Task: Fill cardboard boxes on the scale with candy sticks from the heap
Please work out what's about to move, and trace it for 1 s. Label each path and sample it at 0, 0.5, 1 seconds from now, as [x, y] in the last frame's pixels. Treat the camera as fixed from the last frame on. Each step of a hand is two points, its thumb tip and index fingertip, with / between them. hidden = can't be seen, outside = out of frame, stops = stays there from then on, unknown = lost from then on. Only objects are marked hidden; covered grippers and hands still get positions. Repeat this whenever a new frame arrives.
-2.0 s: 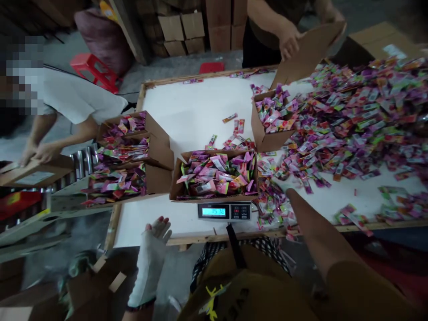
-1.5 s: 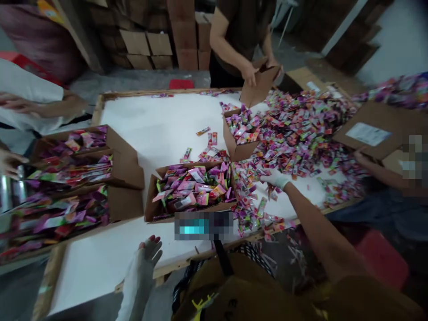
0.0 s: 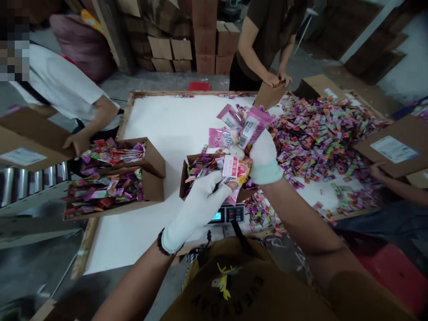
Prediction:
orange candy packet: [235, 171] [221, 157] hidden
left hand: [234, 182]/[227, 193] [214, 171]/[211, 168] unknown

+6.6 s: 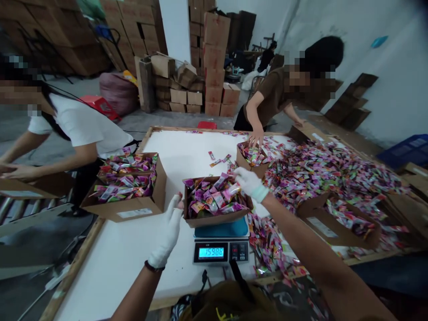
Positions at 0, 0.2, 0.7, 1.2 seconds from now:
small bunch of pink candy sticks: [232, 169] [276, 189] hidden hidden
left hand: [181, 203]/[180, 194] [162, 219]/[164, 216] [166, 236]/[169, 231] [166, 242]/[169, 239]
right hand: [236, 177]/[231, 178] [276, 175]/[275, 174] [212, 210]/[210, 188] [235, 181]/[234, 176]

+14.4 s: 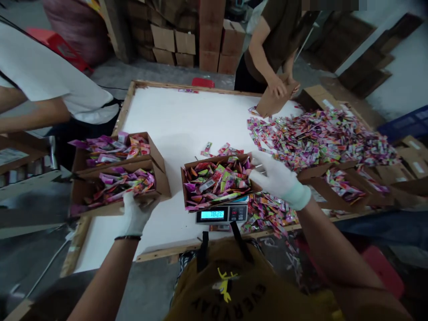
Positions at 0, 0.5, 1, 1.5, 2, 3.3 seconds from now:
open cardboard box of candy: [123, 183] [129, 159] stops
handful of mixed candy sticks: hidden [222, 175] [275, 161] [294, 155] [268, 155] [298, 158]
right hand: [246, 171]/[242, 158] [223, 181]/[217, 171] [287, 153]/[287, 151] [307, 149]/[310, 145] [279, 143]/[277, 139] [313, 146]/[313, 141]

